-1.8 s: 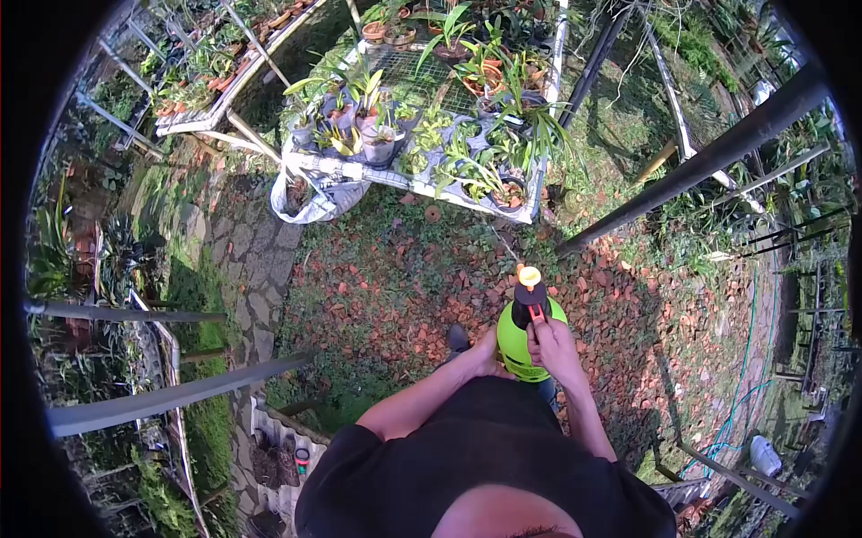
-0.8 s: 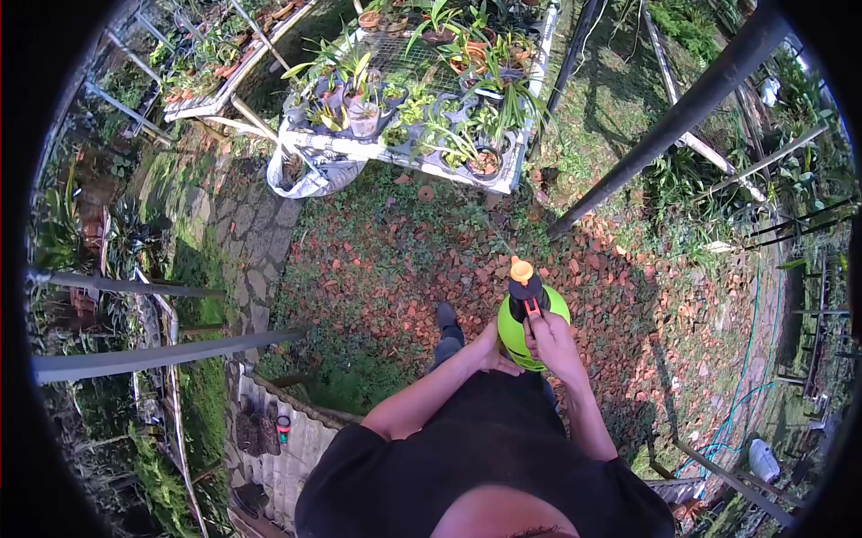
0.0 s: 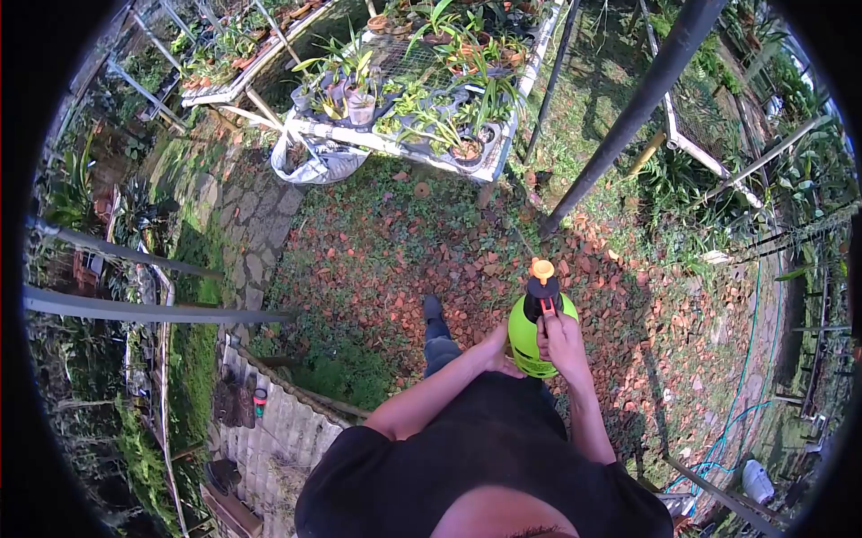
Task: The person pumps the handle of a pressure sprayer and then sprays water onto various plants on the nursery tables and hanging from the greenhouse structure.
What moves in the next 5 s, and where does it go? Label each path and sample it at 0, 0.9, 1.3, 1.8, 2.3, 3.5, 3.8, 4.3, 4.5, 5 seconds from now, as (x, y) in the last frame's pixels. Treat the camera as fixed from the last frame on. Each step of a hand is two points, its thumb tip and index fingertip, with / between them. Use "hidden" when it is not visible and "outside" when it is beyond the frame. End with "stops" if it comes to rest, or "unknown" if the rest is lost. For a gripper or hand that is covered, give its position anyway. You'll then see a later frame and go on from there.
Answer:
green pressure sprayer with black and orange top: (541, 321) (549, 321) (554, 316) (555, 322) (542, 322) (570, 300) (557, 287) (543, 295) (545, 290) (563, 280)
left hand: (512, 316)/(529, 340) (517, 312)/(534, 339) (520, 304)/(535, 331) (521, 310)/(538, 336) (512, 313)/(531, 336) (531, 286)/(539, 305) (513, 282)/(529, 302) (506, 295)/(528, 314) (512, 286)/(532, 304) (518, 262)/(523, 289)
right hand: (549, 313)/(546, 333) (562, 311)/(556, 332) (576, 305)/(566, 327) (577, 309)/(567, 331) (551, 310)/(545, 333) (596, 296)/(586, 316) (579, 286)/(570, 310) (569, 290)/(551, 313) (547, 309)/(545, 314) (532, 298)/(536, 284)

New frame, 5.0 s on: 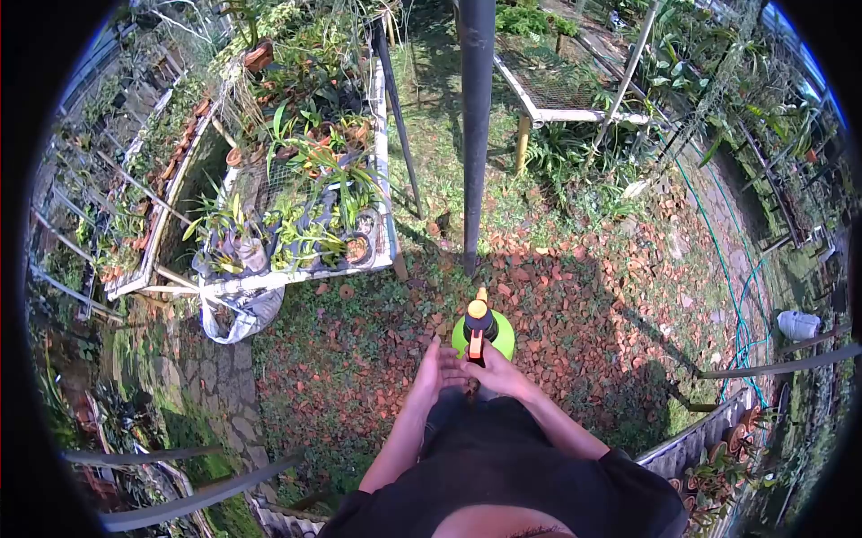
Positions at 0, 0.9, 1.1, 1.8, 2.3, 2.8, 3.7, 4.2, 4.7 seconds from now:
green pressure sprayer with black and orange top: (482, 332) (448, 315) (482, 297) (564, 247) (581, 217) (602, 174) (644, 176) (643, 176) (608, 150)
left hand: (437, 337)/(458, 353) (464, 326)/(455, 328) (494, 311)/(483, 312) (580, 257)/(573, 255) (596, 232)/(590, 229) (612, 191)/(610, 190) (655, 187)/(648, 187) (655, 172)/(649, 174) (622, 165)/(614, 166)
right hand: (463, 364)/(461, 349) (460, 278)/(471, 293) (503, 251)/(508, 277) (596, 215)/(598, 233) (612, 191)/(612, 208) (631, 147)/(631, 161) (664, 150)/(668, 166) (649, 141)/(652, 159) (639, 117)/(637, 134)

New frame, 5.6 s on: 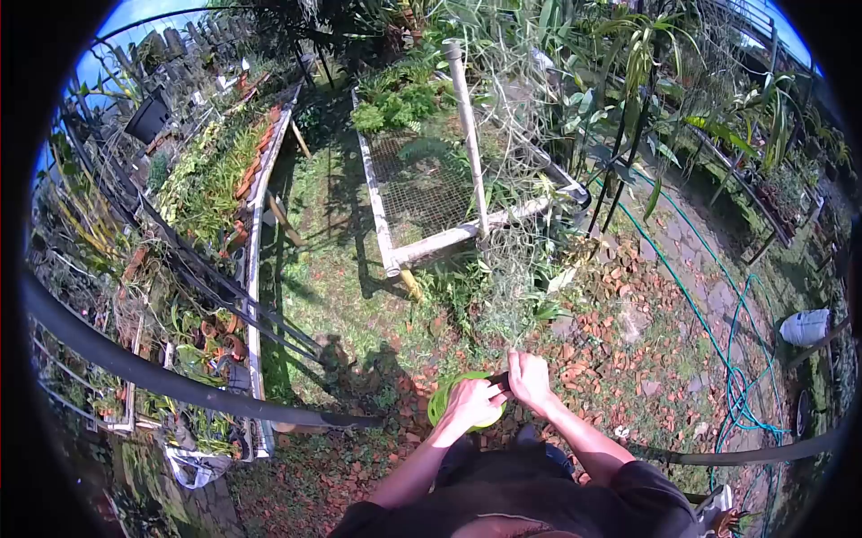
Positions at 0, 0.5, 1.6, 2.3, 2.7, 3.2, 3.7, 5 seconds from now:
green pressure sprayer with black and orange top: (469, 398) (561, 385) (530, 287) (532, 256) (538, 252) (529, 228) (486, 250) (305, 264)
left hand: (506, 397)/(497, 396) (582, 384)/(578, 379) (551, 279)/(547, 279) (536, 256)/(524, 264) (539, 237)/(528, 249) (529, 219)/(520, 231) (482, 248)/(476, 260) (306, 256)/(304, 269)
right hand: (512, 352)/(516, 367) (614, 328)/(606, 342) (542, 238)/(547, 253) (522, 188)/(529, 200) (517, 208)/(519, 216) (506, 181)/(509, 189) (447, 190)/(449, 195) (281, 236)/(291, 240)

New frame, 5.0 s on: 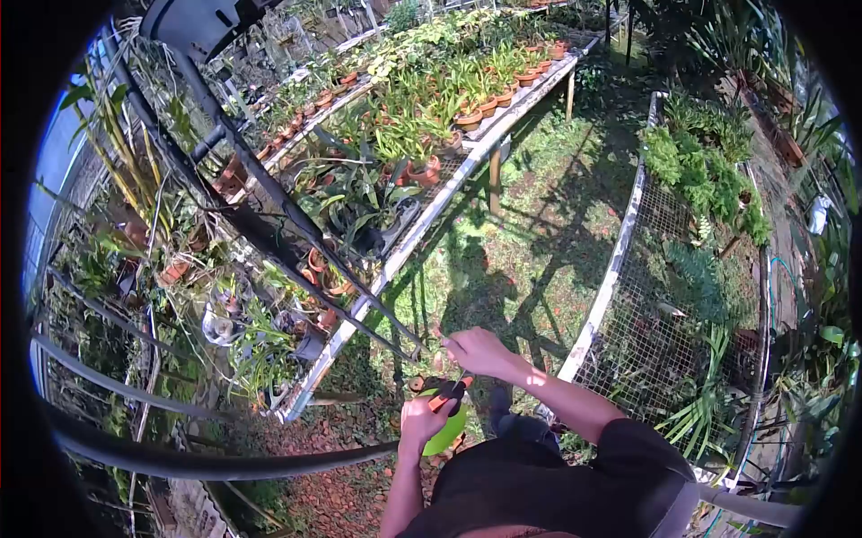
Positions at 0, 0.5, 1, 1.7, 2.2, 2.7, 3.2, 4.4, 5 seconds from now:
green pressure sprayer with black and orange top: (443, 416) (455, 318) (486, 262) (527, 190) (558, 171) (553, 144) (561, 127) (611, 100) (603, 93)
left hand: (456, 399)/(442, 401) (474, 315)/(458, 317) (502, 262)/(493, 262) (537, 205)/(532, 203) (569, 176)/(567, 176) (573, 148)/(570, 150) (580, 131)/(575, 134) (618, 107)/(617, 108) (612, 99)/(611, 100)
right hand: (446, 341)/(456, 350) (471, 265)/(481, 283) (495, 218)/(503, 248) (565, 143)/(566, 160) (577, 146)/(578, 164) (582, 133)/(585, 138) (585, 116)/(588, 123) (631, 90)/(632, 96) (623, 85)/(623, 91)

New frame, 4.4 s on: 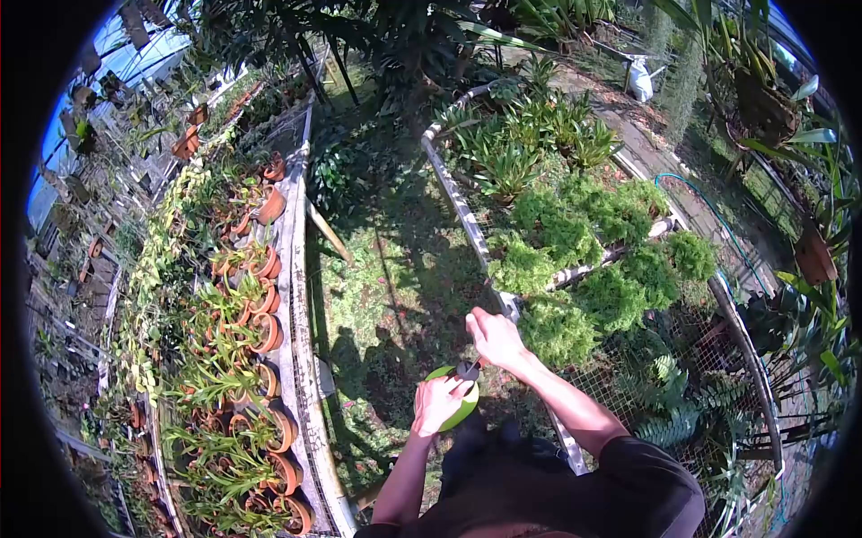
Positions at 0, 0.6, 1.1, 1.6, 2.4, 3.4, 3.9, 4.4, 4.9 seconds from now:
green pressure sprayer with black and orange top: (451, 391) (414, 362) (432, 341) (483, 287) (564, 201) (592, 165) (555, 195) (627, 148) (604, 278)
left hand: (469, 385)/(467, 383) (440, 357)/(435, 355) (454, 329)/(448, 329) (485, 294)/(481, 290) (504, 226)/(513, 223) (507, 171)/(521, 171) (488, 214)/(498, 207) (516, 140)/(523, 134) (516, 274)/(542, 266)
right hand: (468, 322)/(475, 328) (433, 299)/(440, 306) (445, 266)/(454, 275) (481, 275)/(484, 292) (636, 197)/(620, 202) (674, 192)/(644, 189) (624, 209)/(598, 219) (735, 220)/(675, 219) (704, 336)/(653, 340)

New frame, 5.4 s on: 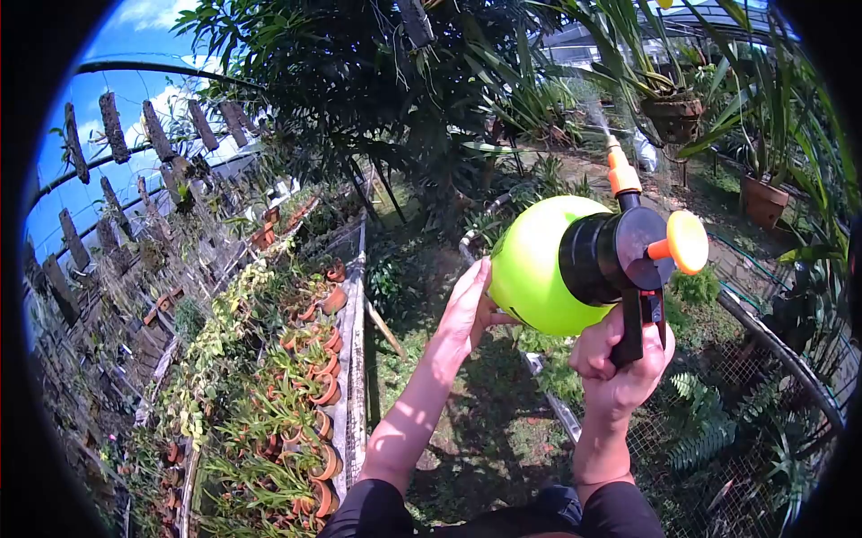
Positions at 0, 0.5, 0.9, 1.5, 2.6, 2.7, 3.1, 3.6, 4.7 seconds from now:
green pressure sprayer with black and orange top: (572, 261) (619, 266) (582, 316) (661, 285) hidden hidden hidden hidden hidden
left hand: (482, 258)/(509, 255) (523, 259)/(549, 261) (525, 327)/(553, 332) (551, 294)/(564, 275) outside unknown
right hand: (652, 331)/(605, 333) (713, 333)/(662, 342) (638, 312)/(612, 333) (775, 350)/(724, 361) unknown

